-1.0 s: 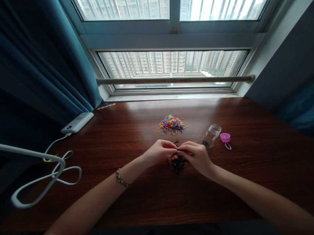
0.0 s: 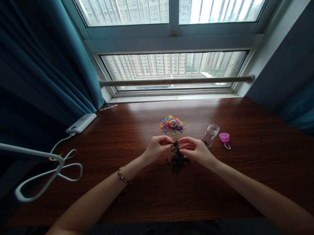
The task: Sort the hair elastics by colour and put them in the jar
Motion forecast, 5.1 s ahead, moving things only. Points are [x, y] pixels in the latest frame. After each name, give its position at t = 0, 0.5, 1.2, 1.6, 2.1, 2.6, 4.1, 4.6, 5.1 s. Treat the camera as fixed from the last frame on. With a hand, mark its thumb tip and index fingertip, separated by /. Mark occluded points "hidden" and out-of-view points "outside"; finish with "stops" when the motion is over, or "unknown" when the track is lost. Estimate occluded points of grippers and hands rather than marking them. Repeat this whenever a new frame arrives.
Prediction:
bunch of black hair elastics: [176, 144] [200, 119] [214, 125] [211, 132] hidden hidden hidden hidden hidden
left hand: [175, 146]/[173, 144] [198, 121]/[198, 118] [213, 126]/[217, 130] [214, 124]/[218, 125] [174, 141]/[175, 142] [169, 165]/[170, 152] [173, 155]/[172, 156] stops

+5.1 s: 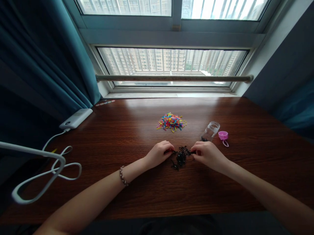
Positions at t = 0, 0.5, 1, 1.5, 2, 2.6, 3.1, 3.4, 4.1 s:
bunch of black hair elastics: [188, 153] [210, 128] [212, 122] [210, 124] hidden hidden hidden hidden hidden
single black hair elastic: hidden hidden hidden [201, 152] [201, 152] [201, 152] [200, 153] [188, 155] hidden
left hand: [171, 152]/[174, 153] [171, 152]/[174, 153] [171, 151]/[174, 152] [171, 151]/[174, 153] [171, 151]/[174, 152] [172, 151]/[174, 153] [171, 151]/[173, 152] [171, 152]/[174, 154] [175, 164]/[174, 156]
right hand: [193, 154]/[191, 155] [215, 132]/[212, 132] [217, 125]/[214, 126] [213, 126]/[212, 127] [219, 121]/[218, 121] [219, 123]/[219, 122] [203, 153]/[202, 155] [192, 156]/[191, 157] [191, 157]/[188, 159]

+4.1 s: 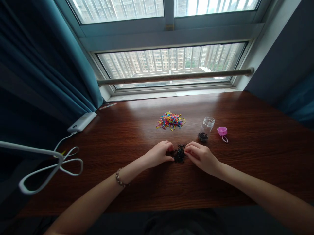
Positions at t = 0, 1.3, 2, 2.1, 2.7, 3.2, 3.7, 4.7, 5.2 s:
bunch of black hair elastics: hidden [181, 143] [210, 114] [212, 117] hidden hidden hidden hidden hidden
bunch of black hair elastics: hidden hidden hidden hidden [183, 153] [185, 147] [200, 126] [206, 121] [208, 121]
left hand: [174, 161]/[173, 154] [180, 144]/[181, 143] [208, 115]/[209, 115] [210, 116]/[211, 117] [208, 118]/[214, 117] [177, 137]/[178, 139] [174, 139]/[176, 141] stops
right hand: [188, 153]/[185, 155] [183, 144]/[183, 143] [185, 156]/[184, 155] [185, 156]/[184, 155] [186, 156]/[184, 156] [187, 147]/[186, 148] [204, 126]/[202, 126] [212, 117]/[209, 119] [211, 118]/[207, 119]

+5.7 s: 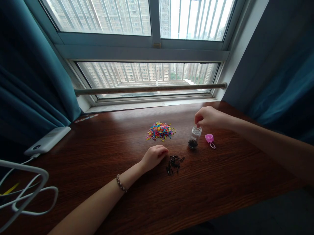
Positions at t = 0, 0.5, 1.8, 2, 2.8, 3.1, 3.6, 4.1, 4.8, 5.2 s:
bunch of black hair elastics: hidden hidden [173, 155] [172, 154] [187, 125] [198, 126] [199, 126] [196, 128] hidden hidden
bunch of black hair elastics: hidden hidden hidden [176, 165] [178, 167] [179, 168] [179, 169] [179, 169] [200, 125] [195, 128]
left hand: [166, 152]/[168, 154] [170, 158]/[172, 154] [171, 156]/[169, 156] [171, 157]/[168, 156] [187, 126]/[186, 125] [198, 127]/[198, 127] [198, 127]/[201, 126] [199, 128]/[200, 128] [170, 147]/[168, 150] [168, 148]/[167, 151]
right hand: [200, 124]/[197, 126] [191, 148]/[188, 151] [177, 175]/[176, 162] [179, 169]/[176, 169] [183, 166]/[179, 168] [184, 168]/[179, 170] [183, 168]/[179, 170] [183, 167]/[179, 170] [200, 123]/[198, 123] [197, 125]/[194, 126]

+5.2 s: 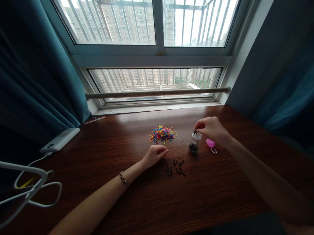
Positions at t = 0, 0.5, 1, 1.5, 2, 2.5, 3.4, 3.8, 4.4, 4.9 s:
bunch of black hair elastics: hidden hidden [181, 169] [177, 166] [179, 162] [195, 130] hidden hidden hidden hidden
bunch of black hair elastics: [169, 170] [169, 170] [169, 169] [172, 168] [173, 168] [172, 158] [186, 130] [198, 131] hidden hidden
left hand: [169, 151]/[168, 154] [169, 151]/[167, 154] [167, 179]/[171, 164] [171, 172]/[170, 171] [173, 171]/[173, 171] [171, 158]/[169, 158] [186, 130]/[186, 131] [199, 130]/[199, 131] [183, 136]/[183, 136] [162, 154]/[163, 154]
right hand: [197, 129]/[194, 130] [199, 130]/[196, 131] [184, 181]/[181, 164] [181, 169]/[180, 171] [184, 159]/[183, 162] [199, 129]/[198, 132] [206, 140]/[202, 139] [208, 155]/[202, 153] [195, 163]/[190, 164] [176, 167]/[174, 163]

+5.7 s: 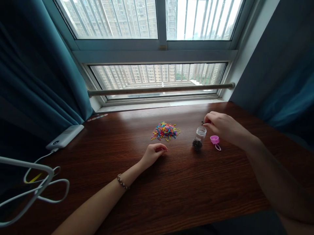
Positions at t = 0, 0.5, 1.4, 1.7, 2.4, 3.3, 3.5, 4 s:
bunch of black hair elastics: [203, 123] [199, 129] hidden hidden hidden hidden hidden hidden
blue hair elastic: hidden hidden hidden hidden hidden [158, 137] [158, 136] [161, 146]
left hand: [167, 151]/[167, 151] [167, 151]/[167, 151] [167, 151]/[167, 151] [167, 151]/[167, 151] [155, 136]/[156, 136] [157, 137]/[157, 136] [156, 135]/[156, 135] [161, 143]/[161, 145]
right hand: [204, 125]/[206, 125] [201, 128]/[201, 130] [202, 131]/[200, 121] [202, 131]/[201, 123] [173, 141]/[168, 141] [171, 141]/[166, 139] [172, 141]/[166, 138] [175, 135]/[171, 136]

